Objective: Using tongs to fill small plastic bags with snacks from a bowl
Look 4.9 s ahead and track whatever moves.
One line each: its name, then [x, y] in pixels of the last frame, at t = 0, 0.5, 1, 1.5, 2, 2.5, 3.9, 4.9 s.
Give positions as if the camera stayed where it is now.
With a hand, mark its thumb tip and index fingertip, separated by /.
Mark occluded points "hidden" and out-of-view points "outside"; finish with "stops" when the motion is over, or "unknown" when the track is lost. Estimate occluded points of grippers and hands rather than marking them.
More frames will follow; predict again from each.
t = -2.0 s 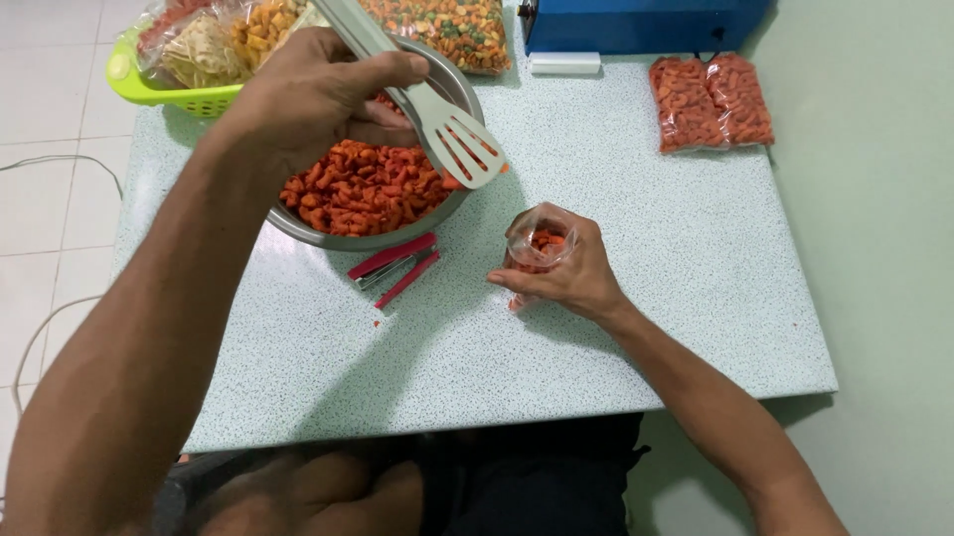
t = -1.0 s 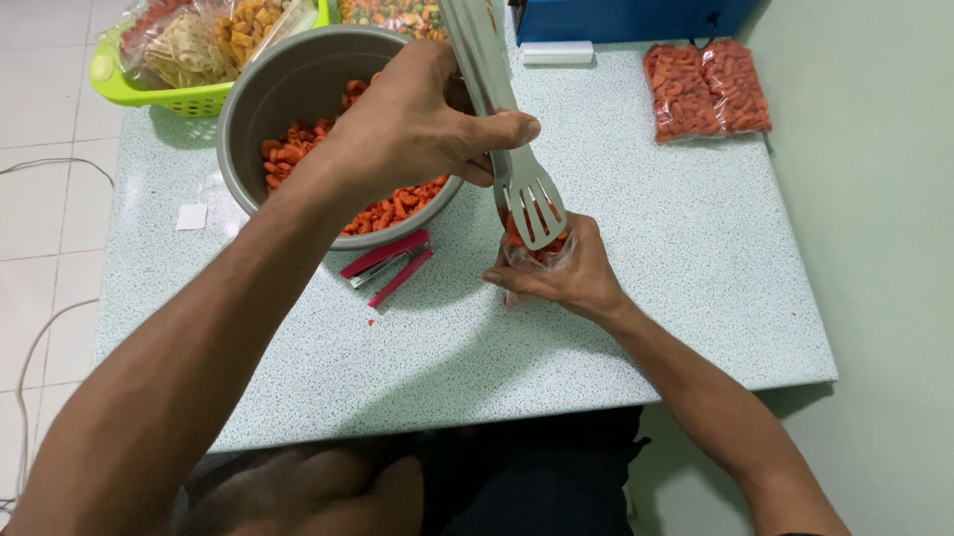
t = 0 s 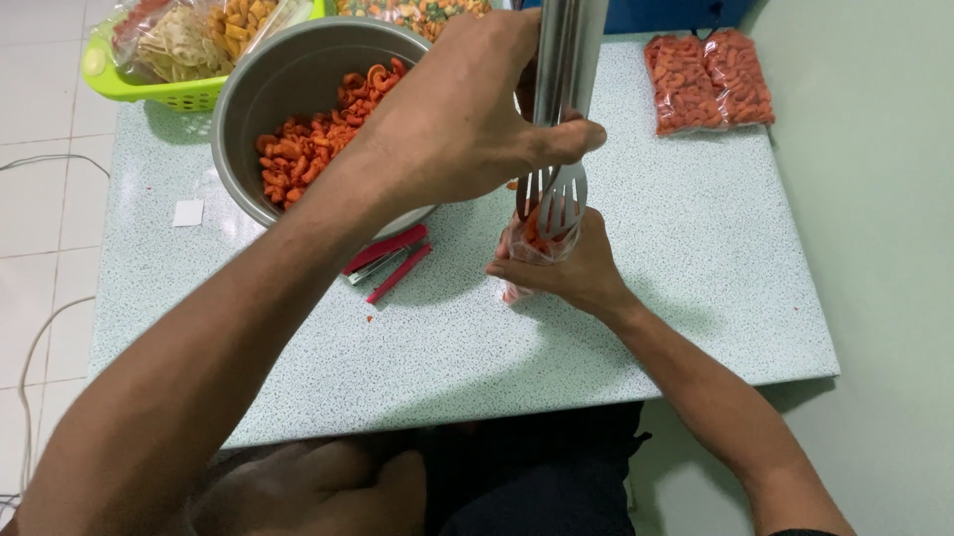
metal slotted tongs: [562, 89] [561, 77] [569, 106] [557, 57] [512, 46] [546, 102] [594, 68] [384, 64]
small clear plastic snack bag: [538, 250] [540, 252] [539, 253] [553, 244] [617, 198] [620, 198] [571, 230] [562, 231]
left hand: [601, 126]/[547, 116] [599, 125]/[579, 14] [597, 174]/[551, 146] [616, 90]/[562, 35] [545, 81]/[518, 8] [526, 154]/[524, 123] [584, 132]/[563, 88] unknown
right hand: [488, 267]/[504, 249] [495, 268]/[509, 243] [493, 268]/[515, 240] [511, 252]/[531, 222] [578, 186]/[606, 162] [581, 186]/[614, 160] [527, 234]/[559, 194] [516, 250]/[537, 211]

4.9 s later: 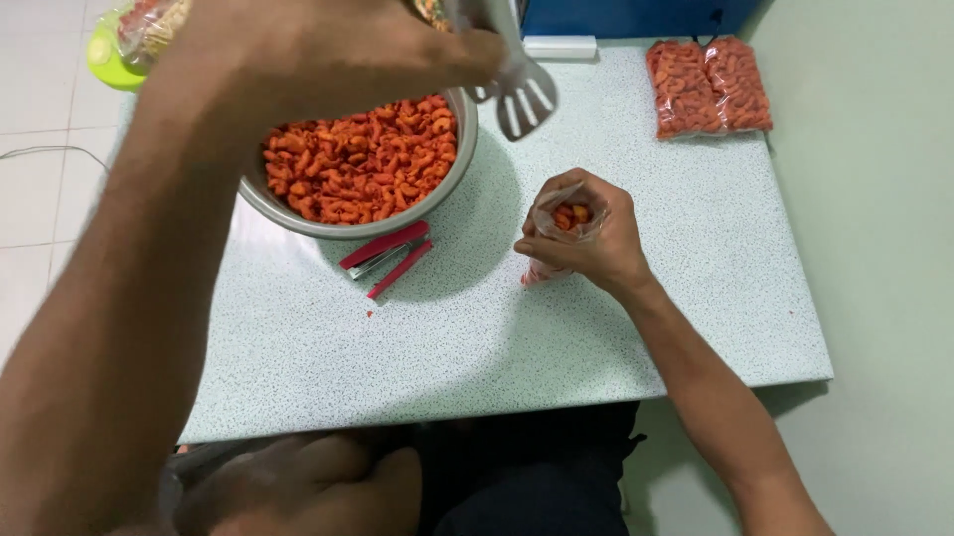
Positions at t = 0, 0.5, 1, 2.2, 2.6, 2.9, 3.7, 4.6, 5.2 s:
metal slotted tongs: [392, 61] [329, 59] [303, 43] [331, 40] [294, 42] [291, 48] [399, 44] [526, 113] [550, 106]
small clear plastic snack bag: [563, 231] [558, 232] [556, 236] [555, 235] [554, 236] [553, 237] [551, 248] [548, 259] [545, 260]
right hand: [517, 248]/[540, 210] [512, 254]/[528, 214] [509, 254]/[528, 217] [508, 252]/[529, 215] [505, 254]/[526, 220] [504, 253]/[527, 220] [505, 264]/[523, 235] [505, 261]/[522, 252] [505, 262]/[522, 251]

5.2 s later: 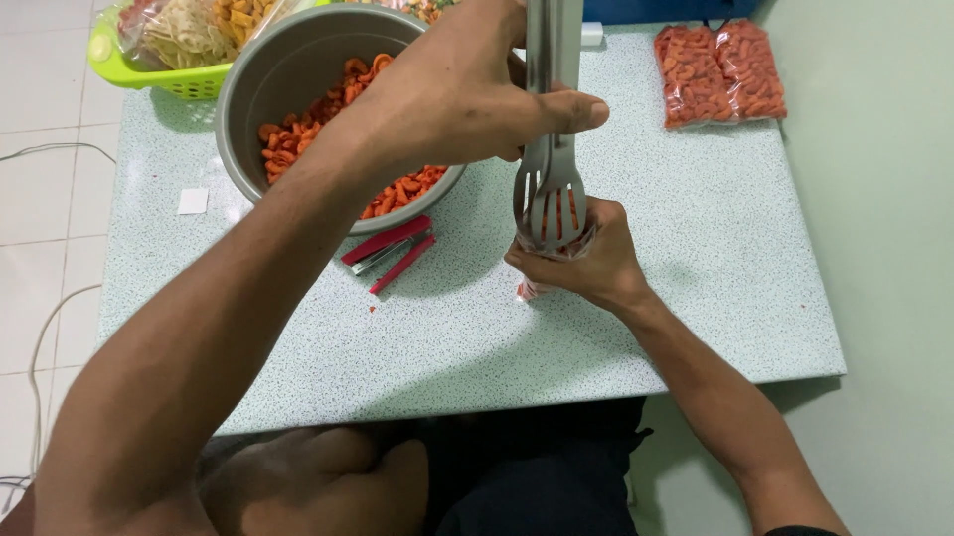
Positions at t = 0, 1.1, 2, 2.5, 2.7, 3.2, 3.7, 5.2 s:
metal slotted tongs: [552, 97] [599, 93] [621, 97] [466, 15] [370, 11] [346, 31] [340, 39] [332, 48]
left hand: [603, 110]/[566, 57] [639, 160]/[586, 138] [646, 180]/[590, 157] outside [433, 43]/outside [383, 66]/[351, 38] [375, 67]/[338, 41] [359, 68]/[330, 49]
right hand: [508, 257]/[526, 245] [509, 252]/[533, 239] [511, 260]/[532, 239] [511, 268]/[526, 223] [510, 272]/[525, 217] [507, 274]/[520, 218] [505, 271]/[520, 220] [498, 269]/[516, 230]

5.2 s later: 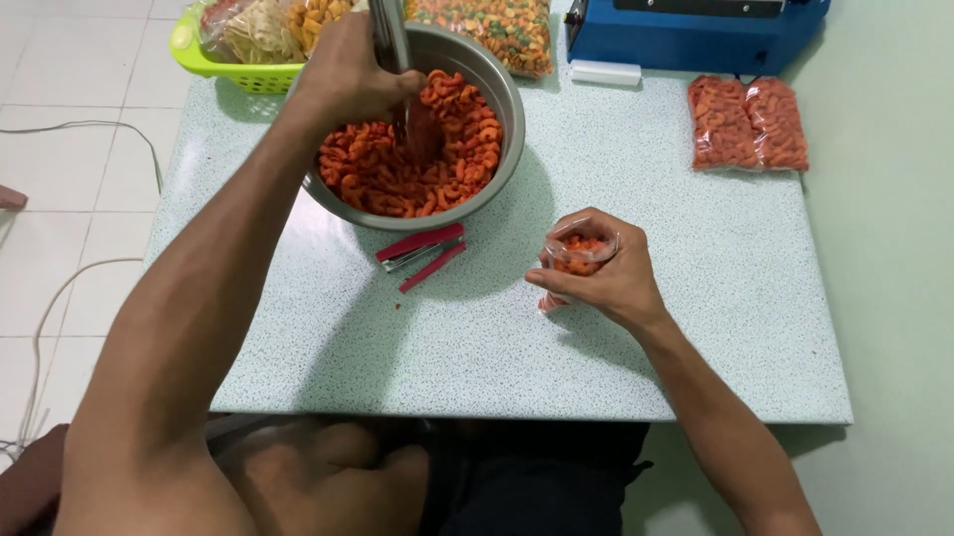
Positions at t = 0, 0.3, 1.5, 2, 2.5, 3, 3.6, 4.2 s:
metal slotted tongs: [396, 63] [371, 54] [384, 50] [470, 63] [561, 111] [586, 123] [611, 124] [622, 127]
left hand: [418, 83]/[394, 63] [390, 57]/[366, 5] [406, 44]/[392, 27] [500, 48]/[493, 55] [594, 120]/[573, 119] [616, 132]/[586, 114] [642, 140]/[589, 126] [648, 162]/[600, 118]
right hand: [528, 281]/[549, 246] [530, 277]/[549, 247] [528, 282]/[552, 249] [530, 280]/[554, 244] [540, 280]/[550, 247] [535, 280]/[550, 257] [541, 271]/[553, 250] [545, 269]/[562, 236]

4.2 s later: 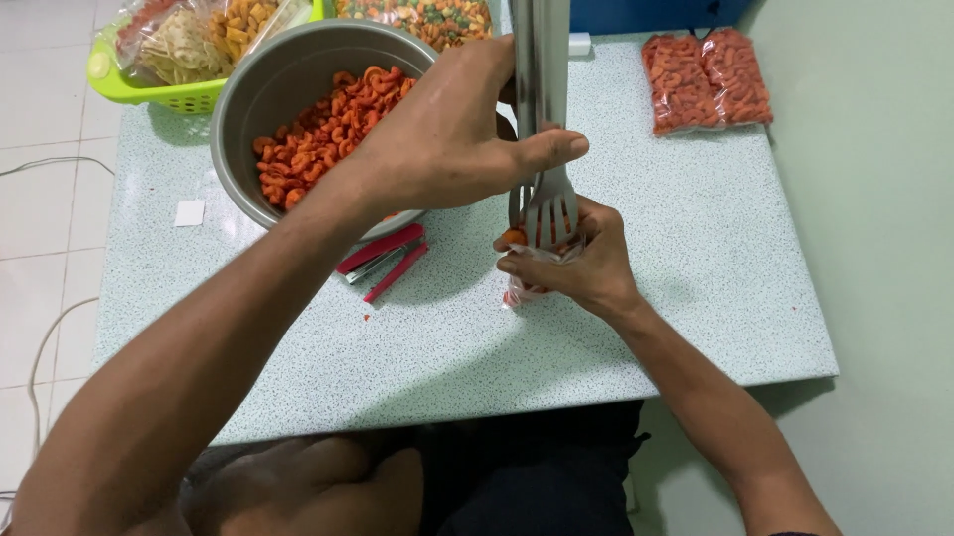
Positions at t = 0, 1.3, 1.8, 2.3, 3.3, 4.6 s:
metal slotted tongs: [543, 112] [441, 52] [329, 76] [330, 88] stops
small clear plastic snack bag: [537, 259] [542, 257] [532, 253] [588, 210] [610, 186] [592, 142]
left hand: [583, 142]/[530, 101] [499, 34]/outside [374, 81]/[339, 88] [570, 226]/[502, 205] [616, 248]/[598, 237] [598, 207]/[585, 225]
right hand: [501, 265]/[516, 227] [502, 278]/[521, 221] [504, 283]/[494, 235] [565, 198]/[572, 175] [648, 107]/[619, 103] [574, 173]/[580, 133]

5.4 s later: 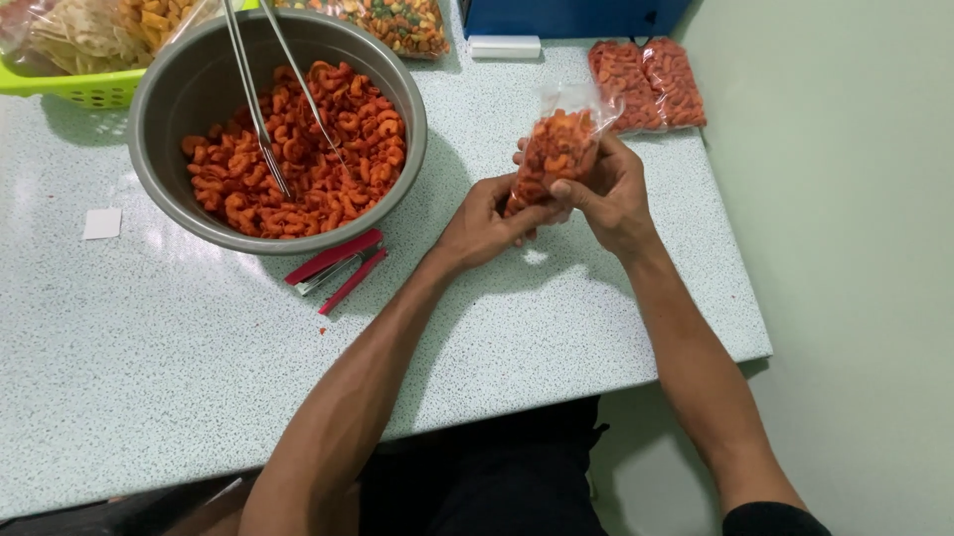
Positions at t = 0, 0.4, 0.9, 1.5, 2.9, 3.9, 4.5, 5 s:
small clear plastic snack bag: [558, 153] [559, 151] [558, 151] [562, 161] [562, 166] [552, 169] [553, 176] [559, 184]
left hand: [554, 214]/[546, 213] [565, 210]/[556, 207] [549, 202]/[534, 204] [555, 207]/[536, 215] [561, 206]/[533, 210] stops
right hand: [536, 181]/[550, 142] [540, 179]/[556, 138] [548, 168]/[549, 140] [551, 171]/[559, 155] [564, 158]/[559, 127] [554, 172]/[551, 136] [598, 139]/[565, 129] [653, 123]/[611, 92]

